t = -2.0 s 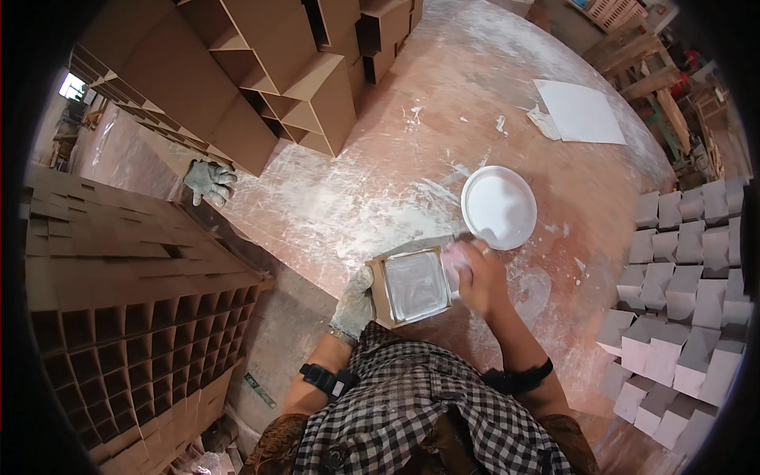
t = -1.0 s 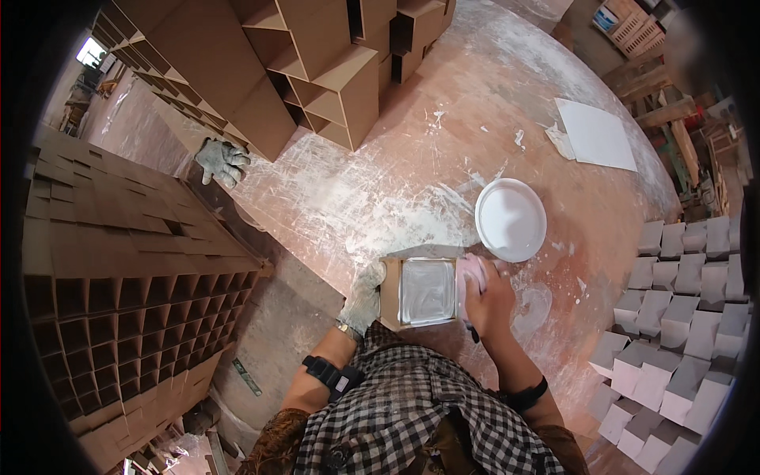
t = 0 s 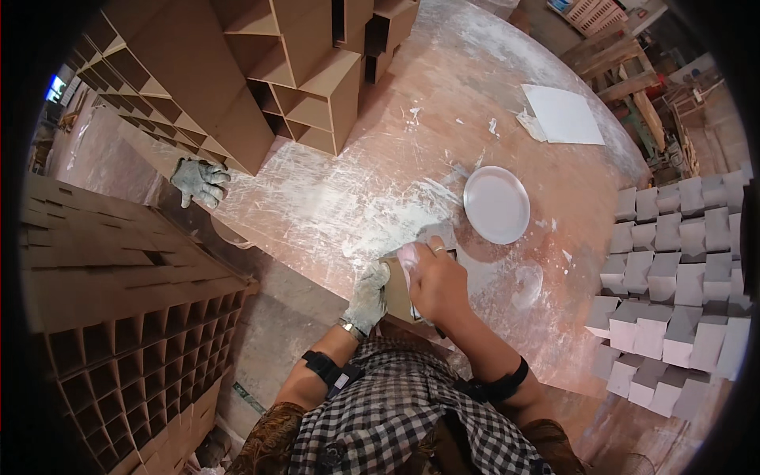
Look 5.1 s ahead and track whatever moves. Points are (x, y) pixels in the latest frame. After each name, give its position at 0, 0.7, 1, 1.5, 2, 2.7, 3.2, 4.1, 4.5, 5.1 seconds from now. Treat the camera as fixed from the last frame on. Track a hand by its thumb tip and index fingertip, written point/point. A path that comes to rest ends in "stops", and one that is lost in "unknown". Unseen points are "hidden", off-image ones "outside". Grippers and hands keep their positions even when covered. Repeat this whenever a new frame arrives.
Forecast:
small open fiberboard box: (404, 285) (419, 281) (423, 273) (424, 274) (420, 272) (416, 271) (414, 273) (431, 278) stops
brush wrapped in pink cloth: (411, 266) (444, 258) (426, 308) (413, 320) (437, 312) (484, 277) (464, 331) (494, 272) (471, 298) (443, 297)
left hand: (381, 267)/(394, 261) (388, 261)/(405, 256) (389, 260)/(408, 260) (387, 257)/(408, 256) (381, 256)/(397, 251) (374, 254)/(389, 250) (375, 258)/(387, 254) (401, 260)/(413, 255) stops
right hand: (420, 269)/(416, 247) (441, 261)/(438, 255) (428, 316)/(417, 304) (426, 326)/(417, 309) (444, 323)/(436, 309) (484, 288)/(487, 270) (472, 338)/(469, 322) (474, 276)/(469, 264) (474, 307)/(463, 299) (455, 310)/(442, 295)

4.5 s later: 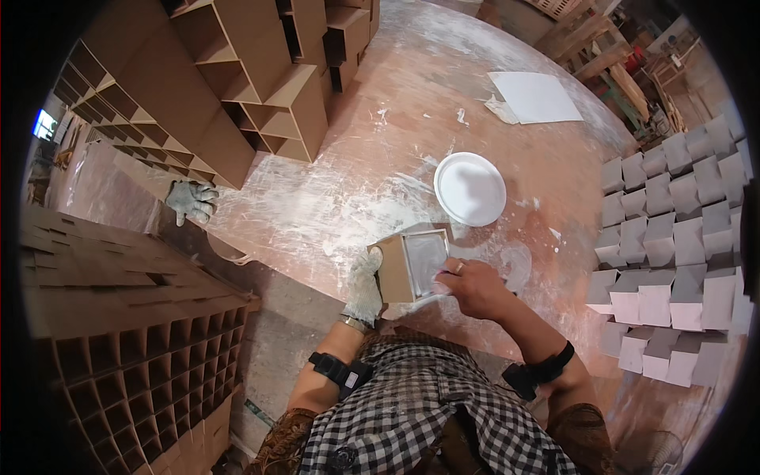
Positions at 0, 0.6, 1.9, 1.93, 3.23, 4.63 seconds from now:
small open fiberboard box: (411, 266) (407, 263) (394, 258) (391, 256) (408, 258) (422, 257)
brush wrapped in pink cloth: (449, 281) (419, 282) (472, 271) (472, 270) (441, 255) (451, 220)
left hand: (377, 249)/(391, 245) (375, 252)/(388, 246) (367, 253)/(374, 248) (366, 254)/(372, 250) (401, 282)/(404, 267) (430, 269)/(427, 243)
right hand: (453, 291)/(442, 284) (434, 295)/(417, 280) (476, 253)/(466, 245) (481, 253)/(470, 245) (450, 262)/(442, 241) (458, 227)/(452, 209)

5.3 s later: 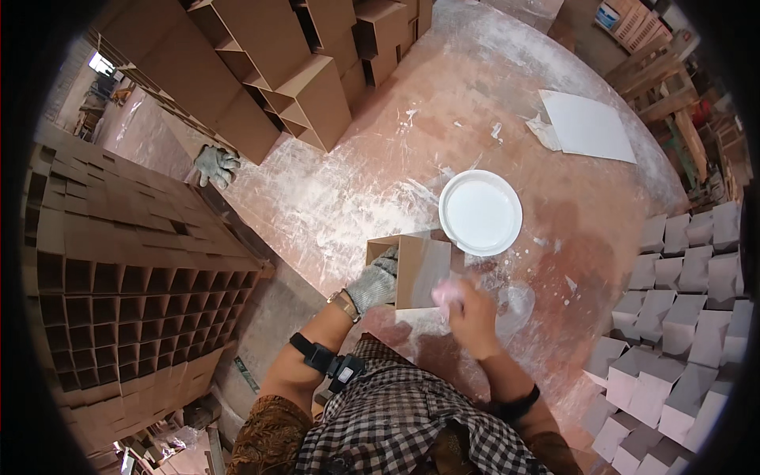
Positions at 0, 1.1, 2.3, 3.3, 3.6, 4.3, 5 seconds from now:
brush wrapped in pink cloth: (448, 294) (431, 275) (444, 225) (486, 235) (501, 239) (453, 246) (448, 257)
left hand: (409, 286)/(418, 259) (417, 282)/(422, 256) (426, 282)/(430, 251) stops
right hand: (455, 302)/(446, 282) (440, 283)/(432, 263) (450, 228)/(446, 211) (489, 232)/(492, 228) (504, 231)/(505, 222) (457, 257)/(452, 236) (458, 265)/(443, 253)

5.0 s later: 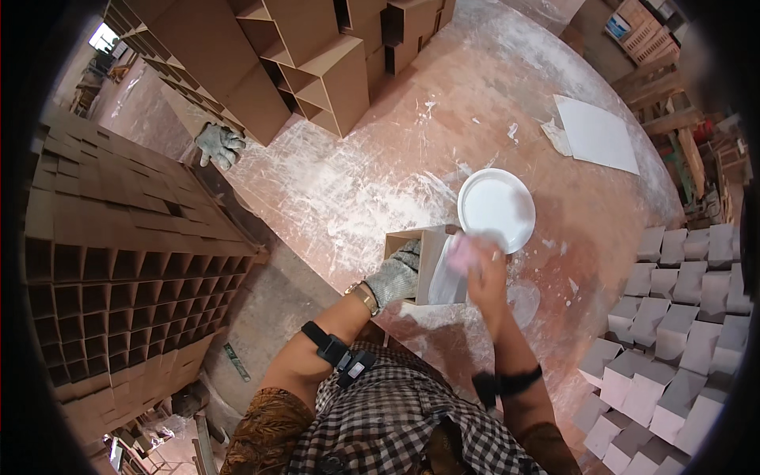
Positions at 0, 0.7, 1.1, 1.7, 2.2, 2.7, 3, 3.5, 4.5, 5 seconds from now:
small open fiberboard box: (426, 265) (433, 265) (433, 262) (436, 260) (428, 265) (417, 267) (426, 266) (431, 265) (403, 264) (404, 262)
brush wrapped in pink cloth: (463, 254) (437, 312) (431, 293) (435, 286) (459, 309) (450, 278) (469, 232) (463, 229) (441, 284) (433, 320)
left hand: (435, 280)/(440, 254) (434, 283)/(439, 254) (431, 281)/(435, 255) (433, 274)/(439, 260) (431, 281)/(439, 253) (419, 275)/(429, 262) (430, 283)/(435, 257) (431, 285)/(443, 259) (409, 279)/(416, 255) (407, 285)/(413, 257)
right hand: (473, 263)/(459, 250) (436, 315)/(423, 307) (437, 298)/(423, 287) (450, 300)/(432, 280) (463, 322)/(454, 306) (455, 290)/(448, 275) (476, 246)/(472, 227) (469, 243)/(465, 225) (437, 297)/(421, 276) (425, 331)/(412, 315)

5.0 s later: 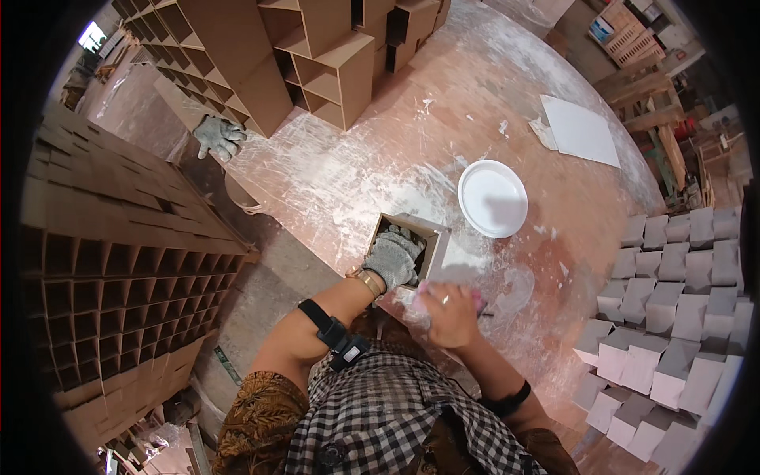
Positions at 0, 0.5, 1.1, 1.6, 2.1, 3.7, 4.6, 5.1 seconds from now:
small open fiberboard box: (407, 249) (412, 210) (422, 219) (423, 216) (424, 215) (417, 246) (417, 246) (429, 247)
brush wrapped in pink cloth: (442, 300) (471, 276) (433, 279) (439, 265) (422, 294) (458, 286) (449, 247) (459, 211)
left hand: (411, 271)/(416, 244) (423, 231)/(418, 224) (412, 249)/(435, 226) (421, 235)/(434, 218) (425, 242)/(437, 213) (411, 275)/(421, 247) (421, 273)/(437, 241) (436, 261)/(441, 237)
right hand: (434, 312)/(422, 296) (475, 280)/(476, 261) (423, 283)/(415, 262) (430, 270)/(424, 252) (432, 301)/(420, 281) (467, 280)/(462, 265) (457, 250)/(457, 229) (462, 232)/(459, 208)

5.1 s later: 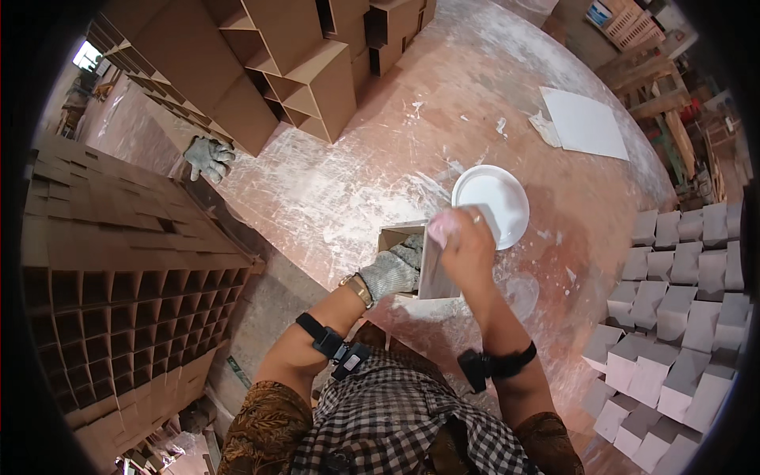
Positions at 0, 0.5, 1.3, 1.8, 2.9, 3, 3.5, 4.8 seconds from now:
brush wrapped in pink cloth: (444, 227) (443, 224) (447, 228) (460, 231) (451, 309) (465, 262) (455, 243) (426, 337)
left hand: (428, 275)/(433, 248) (425, 266)/(435, 245) (426, 277)/(434, 250) (421, 287)/(430, 257) (413, 289)/(426, 258) (418, 286)/(430, 256) (421, 284)/(432, 256) (420, 280)/(426, 253)
right hand: (449, 248)/(444, 223) (446, 241)/(443, 216) (453, 248)/(449, 222) (461, 251)/(459, 227) (460, 307)/(457, 289) (474, 266)/(473, 248) (464, 256)/(460, 236) (437, 340)/(426, 329)

